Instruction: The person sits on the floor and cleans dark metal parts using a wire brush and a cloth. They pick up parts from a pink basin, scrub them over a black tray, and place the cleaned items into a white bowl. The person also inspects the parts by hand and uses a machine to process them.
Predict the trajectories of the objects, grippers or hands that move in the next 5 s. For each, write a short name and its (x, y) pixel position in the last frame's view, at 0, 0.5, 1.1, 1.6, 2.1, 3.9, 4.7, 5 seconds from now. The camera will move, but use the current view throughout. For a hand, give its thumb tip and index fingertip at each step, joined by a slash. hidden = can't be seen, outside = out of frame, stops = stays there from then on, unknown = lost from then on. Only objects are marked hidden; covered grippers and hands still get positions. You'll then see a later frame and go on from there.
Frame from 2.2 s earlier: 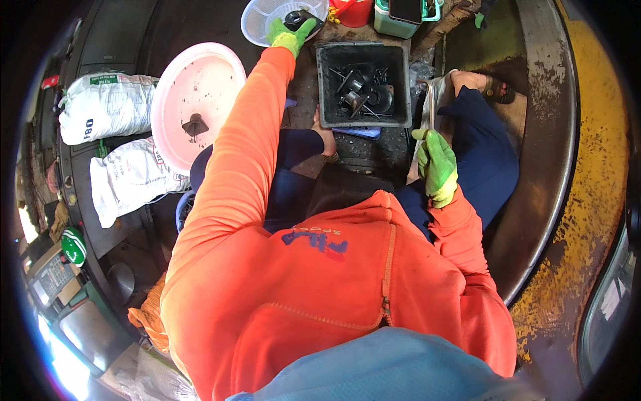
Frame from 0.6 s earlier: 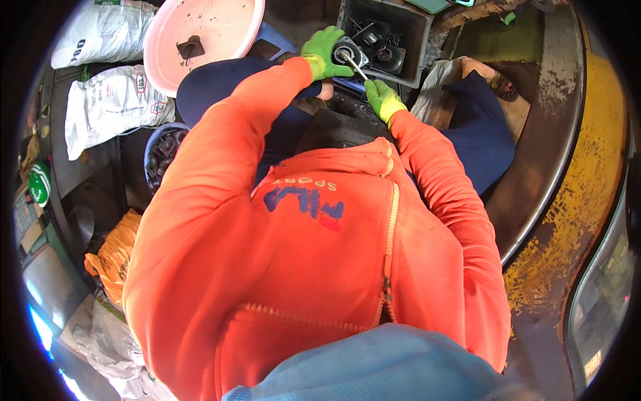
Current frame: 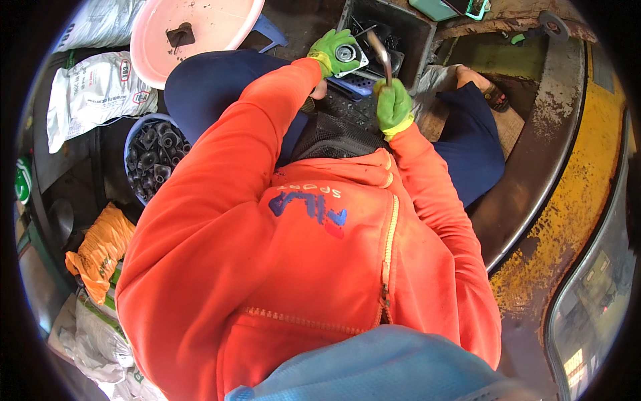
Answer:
L-shaped metal rod: (387, 62) (364, 60) (363, 64) (360, 71) (362, 73) (430, 69) (425, 58) (391, 68)
black square flanged part: (347, 55) (346, 53) (347, 53) (347, 54) (348, 56) outside stops
black square flanged part: (374, 43) (374, 43) (374, 43) (374, 43) (374, 43) hidden (385, 55) (373, 68)
left hand: (355, 66)/(353, 43) (352, 67)/(352, 46) (353, 64)/(351, 40) (354, 66)/(352, 39) (353, 67)/(354, 39) (366, 34)/(359, 13) (366, 68)/(372, 37) (377, 76)/(379, 58)
right hand: (369, 82)/(368, 82) (368, 81)/(366, 82) (368, 83)/(364, 88) (366, 88)/(365, 95) (369, 91)/(370, 103) (407, 96)/(410, 89) (406, 69)/(402, 68) (381, 79)/(382, 78)

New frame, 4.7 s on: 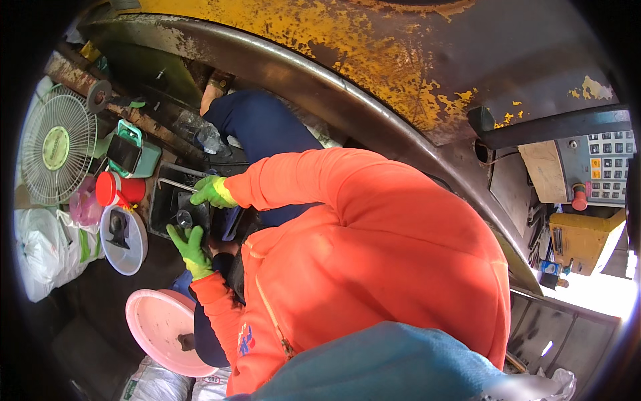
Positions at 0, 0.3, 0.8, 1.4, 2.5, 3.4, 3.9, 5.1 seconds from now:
L-shaped metal rod: (180, 185) (197, 208) (198, 217) (208, 222) (210, 216) (216, 217) (206, 216) (211, 219)
black square flanged part: (184, 221) (195, 232) (199, 229) stops
left hand: (198, 231)/(177, 222) (204, 220)/(190, 219) (204, 222)/(191, 224) (210, 217)/(190, 220) (209, 218)/(190, 220) (211, 219)/(191, 220) stops
right hand: (191, 203)/(194, 201) (206, 218)/(208, 210) (213, 214)/(221, 211) (216, 218)/(225, 209) (219, 209)/(227, 201) (224, 212)/(235, 203) (219, 217)/(228, 210) (218, 212)/(229, 203)

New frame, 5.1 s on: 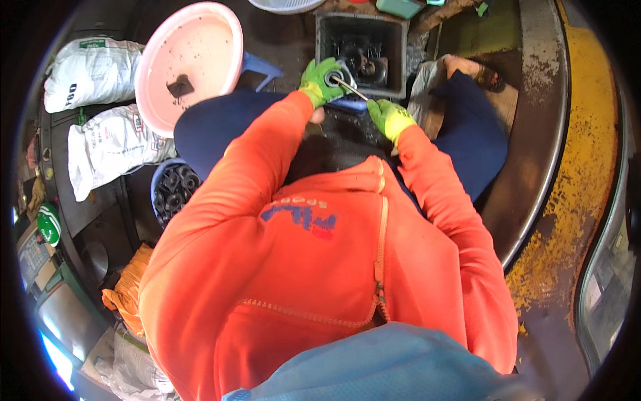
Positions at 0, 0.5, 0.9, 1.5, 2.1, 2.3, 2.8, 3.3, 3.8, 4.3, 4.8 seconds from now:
L-shaped metal rod: (356, 92) (432, 70) (399, 68) (330, 82) (347, 75) (352, 75) (333, 74) (314, 64) (344, 57) (511, 43) (290, 4)
black square flanged part: (335, 79) outside stops
left hand: (342, 89)/(338, 67) (312, 12)/(293, 0) (374, 81)/(385, 64) (322, 42)/(331, 52) (349, 38)/(356, 47) (360, 42)/(361, 51) (331, 39)/(335, 55) (303, 27)/(315, 36) (345, 19)/(357, 27) (504, 21)/(518, 51) (320, 9)/outside
right hand: (370, 102)/(376, 109) (431, 97)/(418, 101) (402, 94)/(397, 92) (544, 337)/(557, 334) (553, 375)/(560, 370) (597, 331)/(604, 318) unknown

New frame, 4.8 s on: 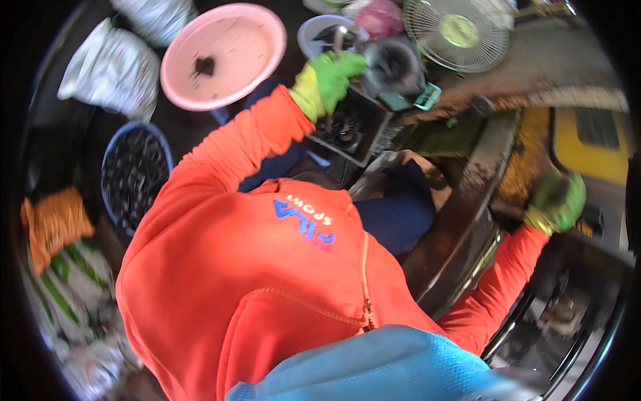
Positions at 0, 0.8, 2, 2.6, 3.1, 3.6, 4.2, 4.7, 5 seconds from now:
L-shaped metal rod: (335, 70) hidden (316, 132) (310, 126) (305, 135) (305, 137) (304, 133) (304, 131) (311, 128)
black square flanged part: (389, 66) hidden (248, 75) stops
yellow sliding machine door with window: (589, 160) (591, 152) (578, 268) stops
left hand: (350, 84)/(362, 74) (277, 35)/(280, 29) (333, 112)/(331, 119) (325, 108)/(322, 114) (320, 118)/(316, 124) (321, 119)/(318, 125) (319, 117)/(315, 122) (318, 114)/(316, 120) (324, 105)/(320, 111)
right hand: (552, 170)/(566, 170) (552, 199)/(554, 200) (542, 326)/(544, 348) (535, 324)/(543, 344) (530, 327)/(543, 337) (532, 329)/(544, 335) (532, 324)/(544, 329) (532, 322)/(544, 325) (536, 330)/(544, 337)

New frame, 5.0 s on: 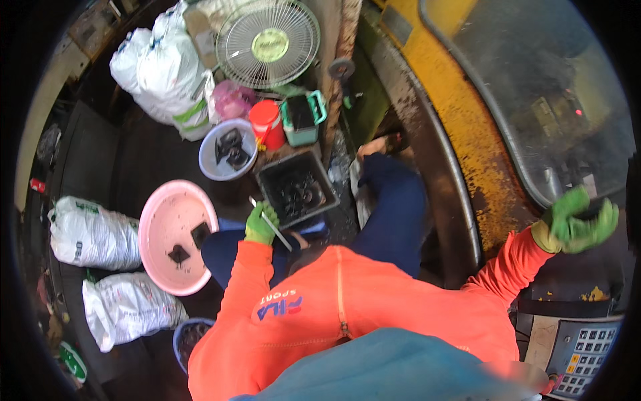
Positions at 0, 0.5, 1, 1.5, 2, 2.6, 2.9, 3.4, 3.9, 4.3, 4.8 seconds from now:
L-shaped metal rod: (270, 224) (302, 162) (334, 147) (314, 157) (301, 202) (310, 177) (297, 184) (300, 197) (305, 201) stops
black square flanged part: (311, 195) (311, 195) (311, 195) (286, 186) (283, 203) stops
left hand: (260, 201)/(263, 207) (301, 169)/(300, 158) (313, 202)/(311, 187) (290, 191)/(280, 182) (294, 205)/(282, 192) (296, 201)/(286, 189) stops
right hand: (585, 189)/(599, 189) (319, 185)/(315, 184) (339, 163)/(329, 168) (326, 175)/(322, 179) (315, 208)/(323, 208) (312, 200)/(314, 199) (312, 202)/(318, 202) (314, 204)/(321, 204) stops

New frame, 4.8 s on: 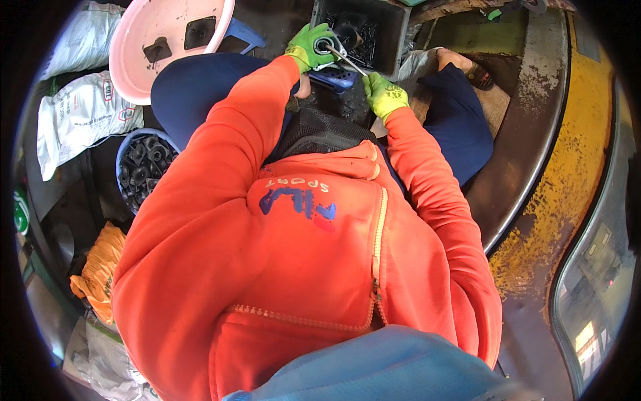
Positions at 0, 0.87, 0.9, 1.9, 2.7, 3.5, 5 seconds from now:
L-shaped metal rod: (352, 63) (347, 54) (357, 45) (420, 44) (339, 58) (362, 47) (354, 45)
black square flanged part: (325, 47) (323, 49) (324, 42) outside hidden hidden hidden
black square flanged part: (348, 32) (348, 32) (347, 32) (343, 28) (319, 47) stops
left hand: (333, 57)/(331, 35) (328, 58)/(325, 35) (328, 51)/(323, 30) (352, 39)/(338, 38) (323, 62)/(319, 31) (327, 57)/(318, 32) (326, 54)/(316, 28)
right hand: (362, 79)/(369, 81) (364, 79)/(367, 85) (372, 75)/(374, 80) (415, 69)/(403, 75) (353, 76)/(356, 81) (363, 81)/(360, 81) (357, 76)/(360, 78)

